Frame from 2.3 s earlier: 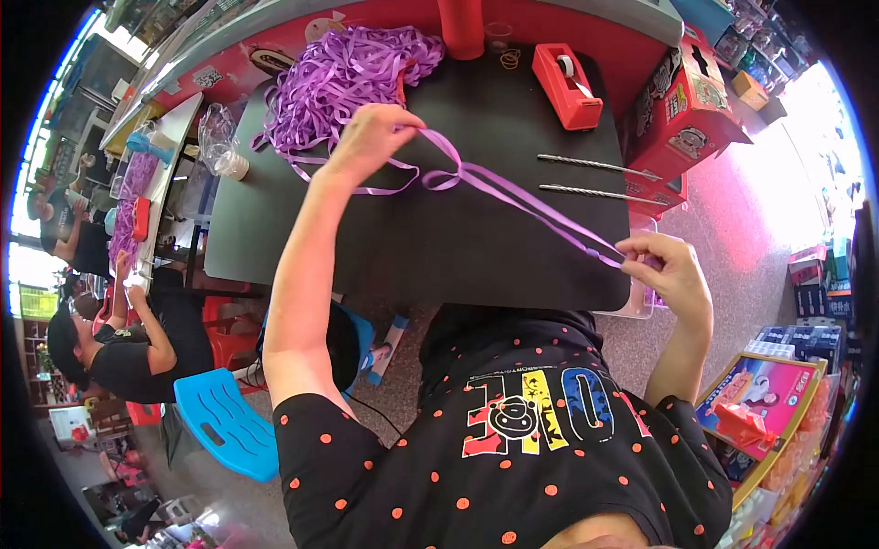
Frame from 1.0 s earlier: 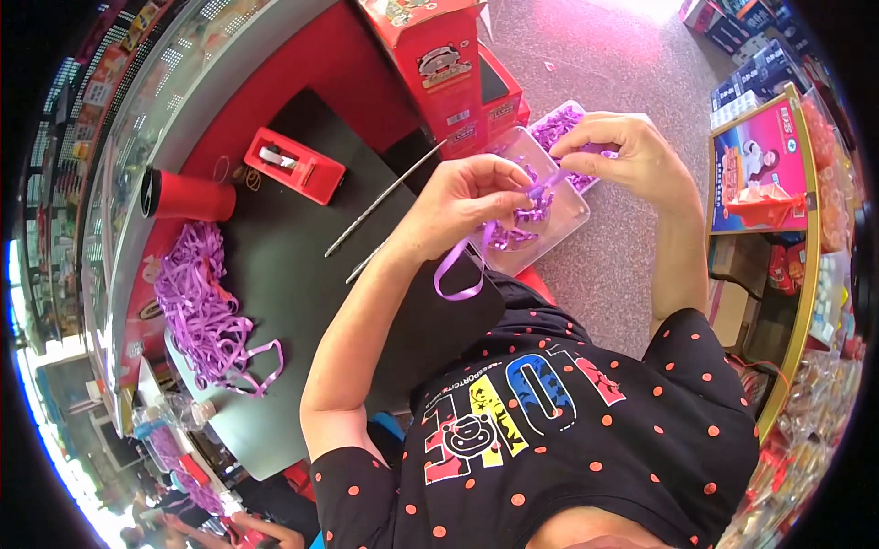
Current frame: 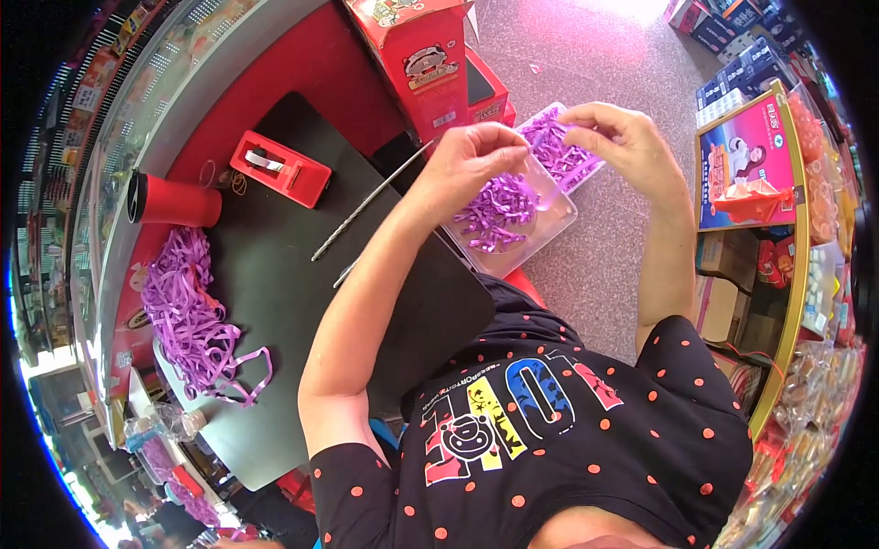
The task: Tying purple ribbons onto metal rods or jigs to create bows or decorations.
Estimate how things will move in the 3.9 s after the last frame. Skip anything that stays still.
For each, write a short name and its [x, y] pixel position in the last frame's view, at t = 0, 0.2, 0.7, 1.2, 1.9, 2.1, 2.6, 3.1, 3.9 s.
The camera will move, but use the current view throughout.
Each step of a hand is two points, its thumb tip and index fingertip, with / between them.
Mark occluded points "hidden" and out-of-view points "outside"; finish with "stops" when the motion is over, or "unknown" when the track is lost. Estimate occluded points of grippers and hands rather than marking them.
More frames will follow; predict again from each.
purple satin ribbon: [538, 143] [518, 143] [442, 143] [408, 174] [414, 179] [418, 178] [427, 179] [436, 196] [438, 209]
left hand: [526, 155]/[527, 149] [515, 128]/[512, 128] [432, 138]/[423, 137] [400, 162]/[398, 152] [399, 172]/[394, 167] unknown
right hand: [573, 134]/[564, 122] [534, 138]/[522, 123] [456, 143]/[448, 147] [415, 178]/[411, 184] [432, 163]/[418, 158] [418, 176]/[411, 168] [457, 203]/[458, 193] [469, 214]/[466, 213] [476, 250]/[475, 244]

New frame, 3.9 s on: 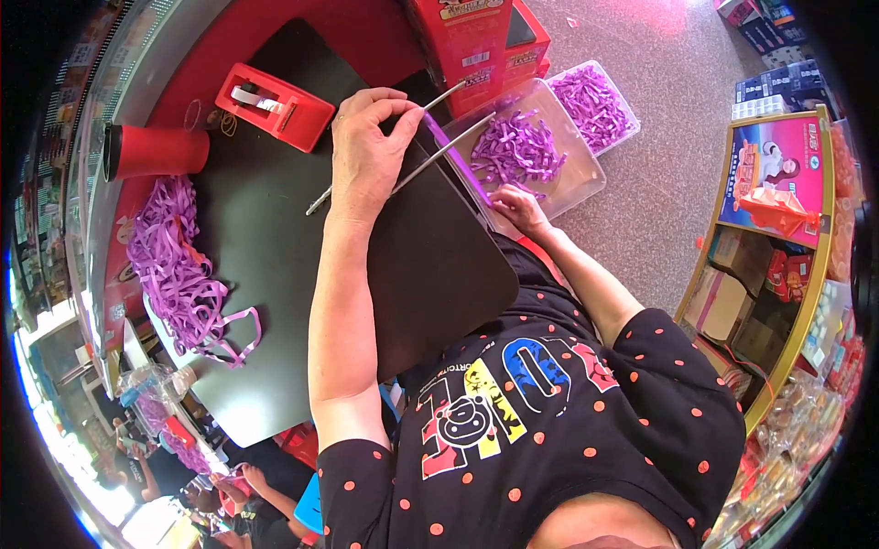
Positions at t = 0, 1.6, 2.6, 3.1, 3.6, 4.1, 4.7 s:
purple satin ribbon: [457, 159] [511, 225] [393, 63] [398, 70] [432, 106] [466, 147] [479, 175]
left hand: [417, 114]/[411, 112] [414, 99]/[405, 93] [429, 100]/[425, 98] [424, 125]/[422, 109] [419, 123]/[414, 103] [422, 126]/[423, 113] unknown
right hand: [493, 205]/[493, 199] [577, 329]/[578, 333] unknown

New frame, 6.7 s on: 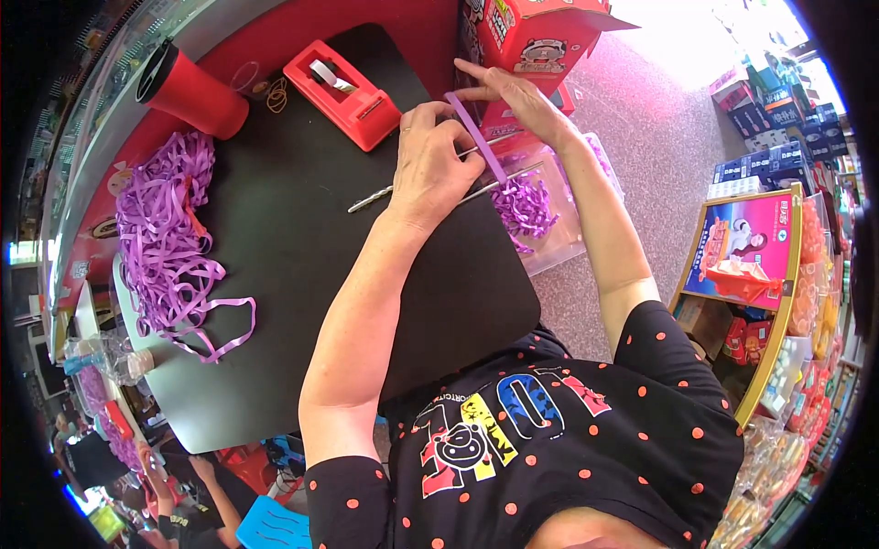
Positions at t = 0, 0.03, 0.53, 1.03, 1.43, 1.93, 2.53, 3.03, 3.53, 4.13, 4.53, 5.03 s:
purple satin ribbon: [478, 139] [478, 139] [492, 160] [496, 168] [497, 165] [494, 164] [496, 167] [497, 166] [498, 158] [497, 157] [492, 164] [491, 161]
piece of clear tape: hidden hidden hidden hidden hidden hidden hidden hidden [355, 76] [381, 86] [387, 96] [391, 94]
left hand: [475, 156]/[466, 145] [475, 155]/[466, 145] [473, 155]/[473, 134] [475, 145]/[476, 119] [550, 238]/[562, 236] [504, 189]/[541, 179] [489, 188]/[535, 178] [488, 186]/[513, 165] [490, 179]/[527, 174] [495, 178]/[513, 170] [498, 180]/[527, 155] [500, 179]/[531, 157]
right hand: [492, 72]/[460, 60] [490, 74]/[460, 64] [510, 116]/[483, 105] [533, 203]/[523, 185] [531, 178]/[525, 160] [539, 170]/[526, 162] [537, 180]/[527, 168] [418, 55]/[407, 53] [359, 75]/[372, 80] [389, 84]/[398, 90] [394, 101]/[404, 107] [392, 99]/[405, 102]

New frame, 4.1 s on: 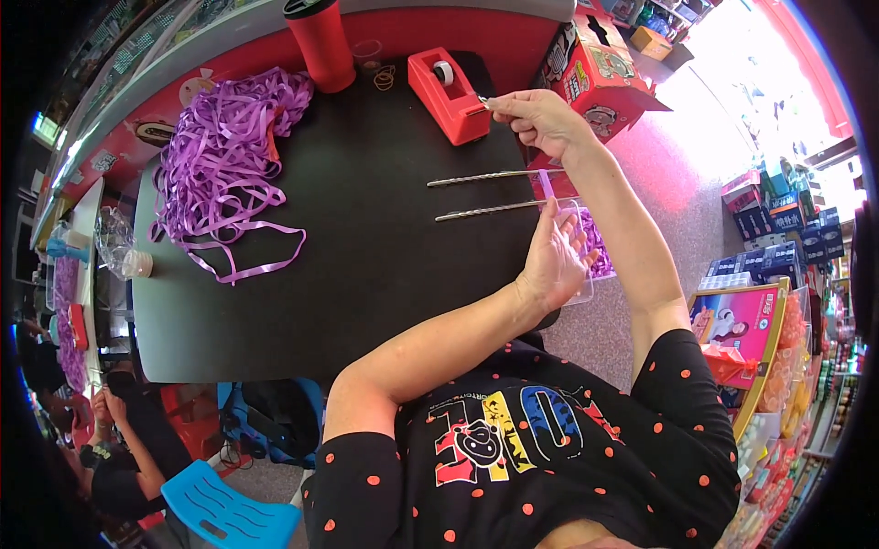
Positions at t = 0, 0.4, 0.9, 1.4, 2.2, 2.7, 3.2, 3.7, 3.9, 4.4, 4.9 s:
piece of clear tape: [482, 102] [478, 113] [481, 112] [567, 210] [578, 230] [566, 192] [545, 186] [542, 188] [541, 190] hidden hidden
left hand: [546, 198]/[552, 204] [552, 196]/[570, 191] [553, 196]/[573, 192] [575, 215]/[565, 199] [580, 234]/[549, 197] [577, 232]/[541, 204] [581, 234]/[550, 202] [582, 235]/[552, 202] [581, 235]/[551, 202] [578, 236]/[550, 202] [575, 237]/[545, 211]
right hand: [490, 102]/[492, 110] [485, 117]/[487, 126] [481, 117]/[487, 123] [577, 204]/[571, 212] [592, 238]/[584, 227] [574, 191]/[571, 193] [549, 184]/[550, 188] [546, 184]/[548, 190] [545, 188]/[549, 188] [560, 183]/[546, 188] [540, 198]/[516, 189]

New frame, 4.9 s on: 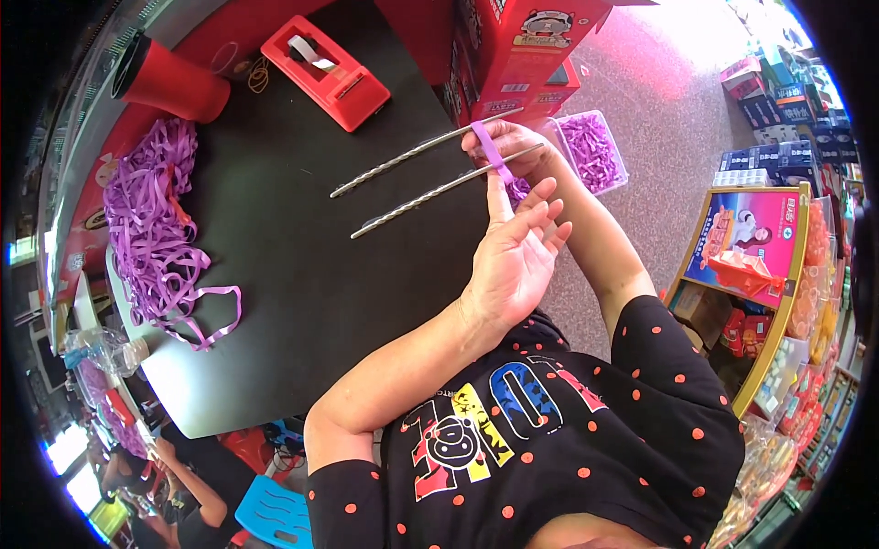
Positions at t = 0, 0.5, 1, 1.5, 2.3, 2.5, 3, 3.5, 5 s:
left hand: [539, 206]/[500, 164] [539, 207]/[500, 164] [538, 207]/[501, 162] [544, 221]/[498, 161] stops
right hand: [491, 148]/[458, 144] [485, 153]/[469, 157] [486, 151]/[479, 155] [506, 135]/[497, 141] [508, 126]/[495, 128] [494, 135]/[483, 137] [475, 151]/[468, 153] [516, 127]/[522, 117] [549, 127]/[513, 119]

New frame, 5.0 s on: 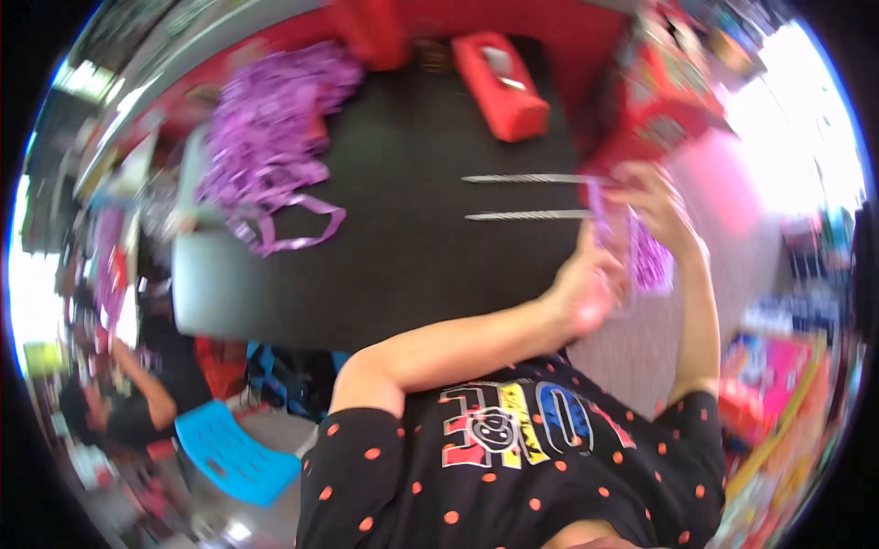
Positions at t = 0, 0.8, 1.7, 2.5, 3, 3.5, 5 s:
purple satin ribbon: [597, 203] [623, 195] hidden hidden hidden hidden hidden
purple satin ribbon: hidden [308, 238] [309, 223] [522, 304] [712, 200] [592, 181] [579, 200]
left hand: [618, 265]/[606, 213] [238, 244]/[240, 238] [243, 210]/[238, 215] [572, 289]/[582, 260] [725, 215]/[719, 201] [600, 168]/[589, 164] [585, 178]/[582, 171]
right hand: [636, 207]/[614, 191] [619, 181]/[618, 181] [650, 234]/[645, 223] [621, 295]/[594, 258] [732, 238]/[729, 225] [616, 192]/[602, 189] [594, 191]/[587, 182]

